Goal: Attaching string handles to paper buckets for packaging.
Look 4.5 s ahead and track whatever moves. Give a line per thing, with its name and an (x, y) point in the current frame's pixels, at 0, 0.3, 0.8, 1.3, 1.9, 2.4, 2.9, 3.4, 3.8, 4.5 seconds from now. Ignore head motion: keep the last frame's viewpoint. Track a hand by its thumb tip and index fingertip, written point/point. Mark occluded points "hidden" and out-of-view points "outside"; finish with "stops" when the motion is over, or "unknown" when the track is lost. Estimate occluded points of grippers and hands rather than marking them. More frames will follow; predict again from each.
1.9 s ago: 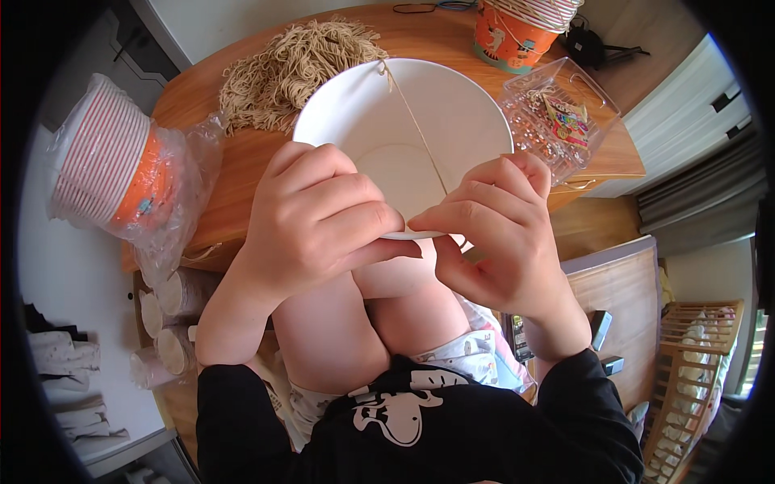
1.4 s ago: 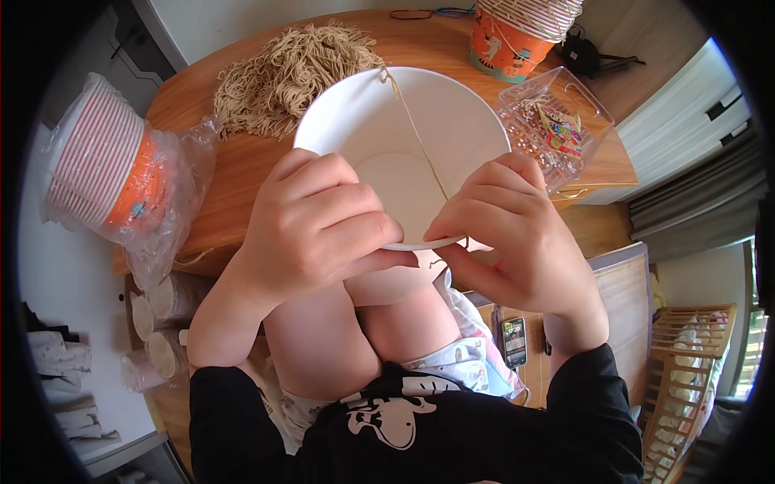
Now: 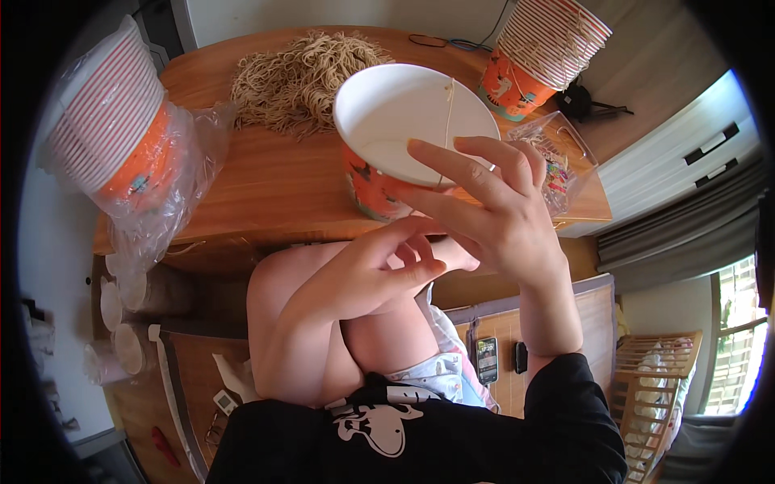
orange paper bucket: (406, 143) (414, 139) (422, 135) (426, 131) (431, 143) (439, 146) stops
tan twine string: (442, 181) (447, 165) (461, 165) (463, 176) (483, 209) (483, 188) (470, 180) (462, 182) (459, 183) (456, 185)
left hand: (438, 268)/(442, 242) (429, 230)/(450, 232) (444, 251)/(466, 242) (447, 235)/(474, 244) (322, 207)/(359, 209) (330, 212)/(359, 249) (385, 232)/(412, 244) (409, 231)/(412, 224) (408, 206)/(390, 196) (402, 198)/(394, 194)
right hand: (434, 225)/(420, 198) (432, 228)/(422, 203) (462, 215)/(459, 199) (478, 196)/(473, 185) (491, 244)/(494, 230) (479, 254)/(478, 221) (420, 237)/(409, 217) (434, 224)/(434, 208) (473, 167)/(475, 162) (425, 139)/(417, 131)

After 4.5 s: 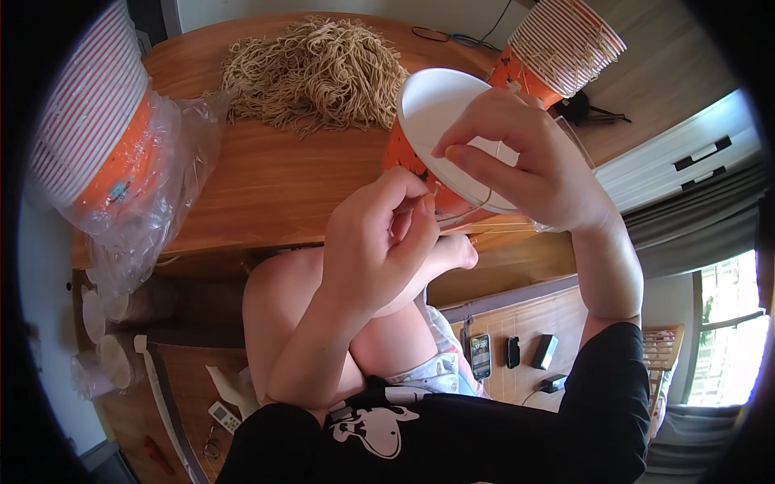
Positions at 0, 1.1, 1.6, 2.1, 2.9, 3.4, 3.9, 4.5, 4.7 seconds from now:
tan twine string: (484, 201) (484, 199) (483, 206) (483, 215) (444, 239) (499, 245) (528, 214) stops
left hand: (428, 212)/(419, 207) (453, 216)/(436, 208) (430, 203)/(440, 211) (427, 230)/(426, 220) (426, 229)/(427, 216) (444, 238)/(443, 220) (442, 241)/(448, 221) (437, 236)/(445, 216) (456, 255)/(461, 219)
right hand: (464, 155)/(453, 143) (476, 156)/(475, 145) (425, 242)/(460, 229) (446, 252)/(457, 251) (432, 271)/(448, 292) (464, 267)/(489, 249) (455, 249)/(468, 241) (454, 247)/(465, 236) (454, 244)/(463, 232)

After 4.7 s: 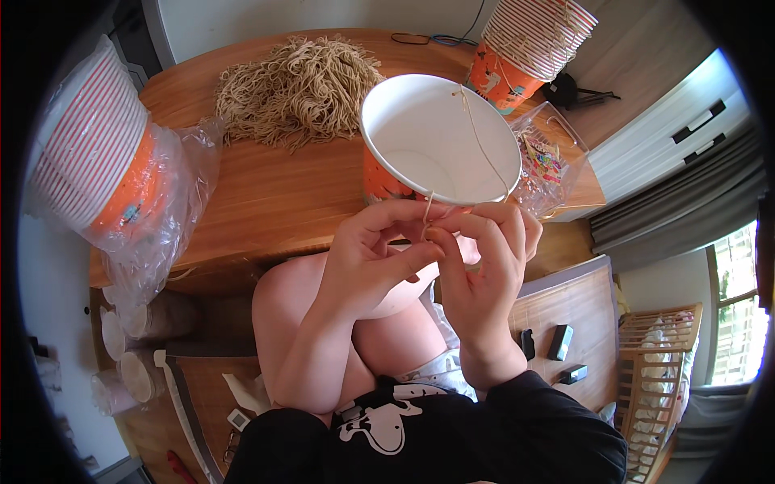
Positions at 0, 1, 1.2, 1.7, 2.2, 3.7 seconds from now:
tan twine string: (505, 194) (508, 200) (506, 196) (485, 166) (472, 134) (479, 168)
left hand: (436, 244)/(439, 210) (420, 230)/(428, 211) (423, 233)/(435, 216) (425, 221)/(421, 205) (420, 218)/(410, 208) (426, 220)/(419, 207)
right hand: (436, 234)/(440, 222) (424, 252)/(428, 237) (434, 248)/(431, 230) (450, 223)/(449, 204) (437, 201)/(423, 180) (446, 213)/(488, 182)

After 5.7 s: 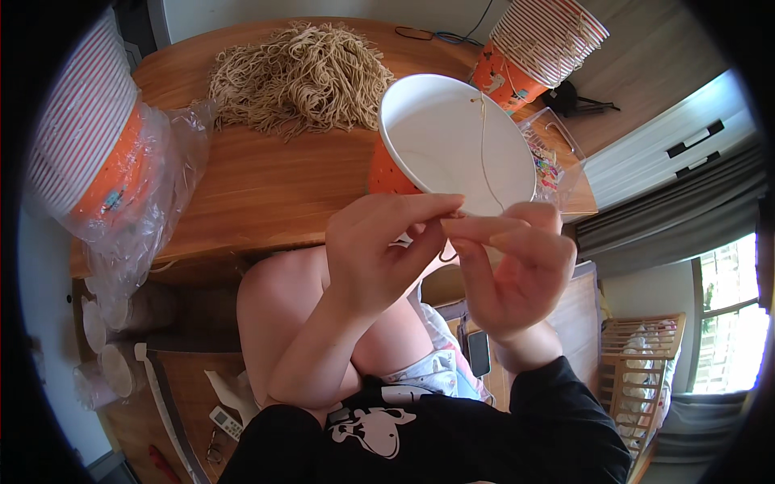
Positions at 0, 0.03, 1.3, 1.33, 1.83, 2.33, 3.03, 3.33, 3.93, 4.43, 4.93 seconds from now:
orange paper bucket: (451, 151) (451, 151) (458, 150) (459, 148) (461, 148) (432, 140) hidden outside (564, 17) (569, 13) (569, 13)
orange paper bucket: hidden hidden hidden hidden hidden hidden hidden hidden (71, 98) hidden (99, 53)
tan twine string: (498, 206) (501, 208) (490, 218) (491, 216) (520, 169) (489, 155) hidden hidden hidden hidden hidden
left hand: (444, 221)/(456, 200) (446, 221)/(456, 199) (444, 224)/(460, 219) (444, 222)/(459, 217) (425, 209)/(438, 211) (428, 196)/(412, 183) unknown
right hand: (456, 235)/(493, 228) (454, 239)/(492, 234) (456, 270)/(488, 255) (459, 271)/(491, 257) (513, 200)/(531, 174) (473, 195)/(472, 165) (649, 35)/(667, 34) outside outside (360, 68)/(368, 66) (502, 132)/(493, 145)

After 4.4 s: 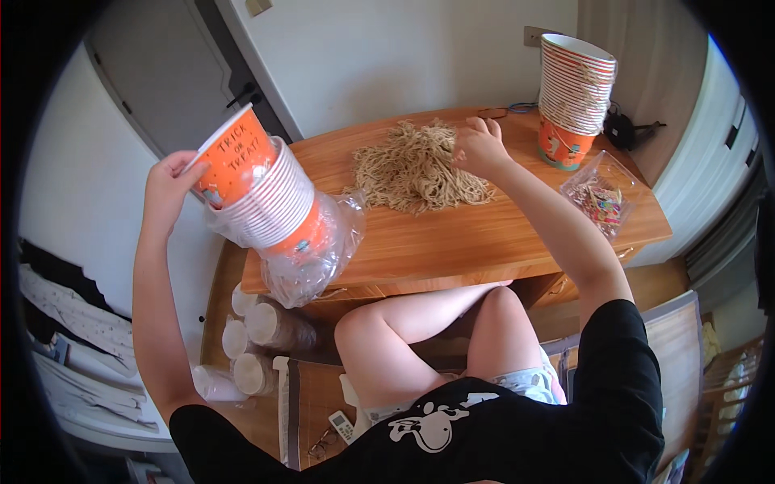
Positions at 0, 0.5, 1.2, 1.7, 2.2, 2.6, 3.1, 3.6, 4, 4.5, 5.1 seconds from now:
orange paper bucket: (236, 157) (327, 182) (453, 219) stops
tan twine string: hidden (500, 191) (538, 331) (469, 321) (452, 343) (491, 293) (475, 290) (458, 265) (459, 265) (457, 260) (449, 265)
left hand: (206, 167)/(207, 163) (288, 251)/(277, 239) (493, 292)/(470, 266) (456, 301)/(480, 301) (461, 293)/(457, 317) (480, 291)/(475, 312) (470, 296)/(469, 292) (455, 274)/(448, 278) (457, 272)/(449, 278) (457, 267)/(452, 270) (449, 269)/(453, 265)
right hand: (456, 161)/(462, 157) (532, 198)/(531, 207) (554, 334)/(545, 326) (488, 360)/(474, 345) (478, 349)/(480, 333) (501, 297)/(508, 281) (479, 285)/(473, 277) (486, 279)/(497, 260) (496, 272)/(503, 242) (469, 240)/(445, 232) (466, 283)/(450, 269)

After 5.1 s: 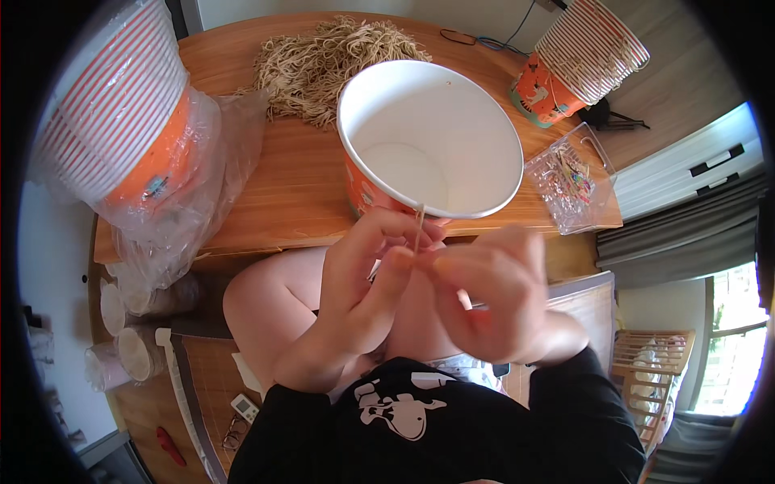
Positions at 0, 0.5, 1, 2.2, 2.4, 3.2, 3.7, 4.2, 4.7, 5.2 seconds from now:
tan twine string: (418, 236) (412, 228) (437, 259) (408, 218) (397, 221) (409, 229) (401, 227) (405, 229) (408, 230) (415, 228)
left hand: (419, 244)/(422, 236) (405, 245)/(412, 242) (409, 240)/(413, 237) (395, 237)/(389, 222) (397, 238)/(389, 224) (394, 244)/(389, 231) (391, 235)/(377, 220) (393, 240)/(386, 226) (390, 239)/(396, 226) (400, 240)/(399, 225)
right hand: (441, 267)/(433, 252) (402, 268)/(438, 237) (436, 277)/(477, 242) (416, 235)/(418, 220) (404, 225)/(400, 207) (428, 228)/(414, 217) (418, 227)/(445, 232) (417, 228)/(450, 239) (428, 230)/(453, 210) (425, 229)/(427, 208)

